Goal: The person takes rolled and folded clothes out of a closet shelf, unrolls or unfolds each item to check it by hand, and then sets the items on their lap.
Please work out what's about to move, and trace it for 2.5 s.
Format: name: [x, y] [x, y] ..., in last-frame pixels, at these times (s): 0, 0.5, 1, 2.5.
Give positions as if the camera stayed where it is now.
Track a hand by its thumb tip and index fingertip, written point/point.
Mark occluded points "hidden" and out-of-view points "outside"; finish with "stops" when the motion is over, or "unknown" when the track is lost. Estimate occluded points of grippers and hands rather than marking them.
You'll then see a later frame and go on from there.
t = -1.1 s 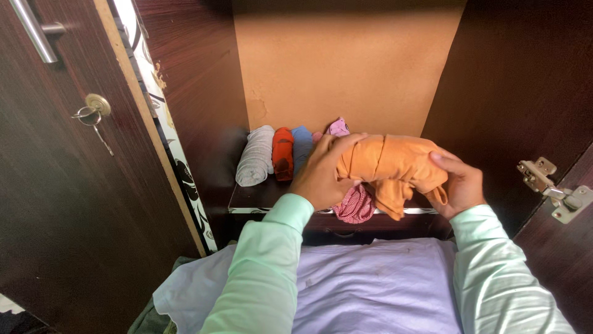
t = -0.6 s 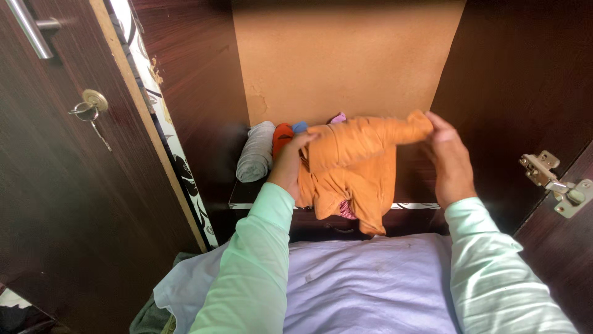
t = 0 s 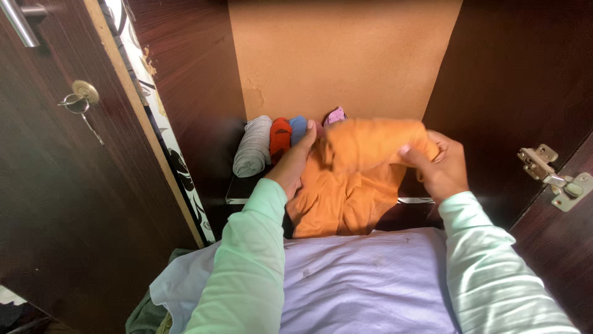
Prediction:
orange garment: [361, 167] [367, 173] [353, 169] [345, 170]
left hand: [312, 126]/[324, 133] [348, 167]/[344, 124] [322, 131]/[325, 134] [323, 117]/[332, 120]
right hand: [400, 150]/[402, 136] [425, 132]/[395, 137] [375, 164]/[401, 108] [362, 158]/[371, 125]

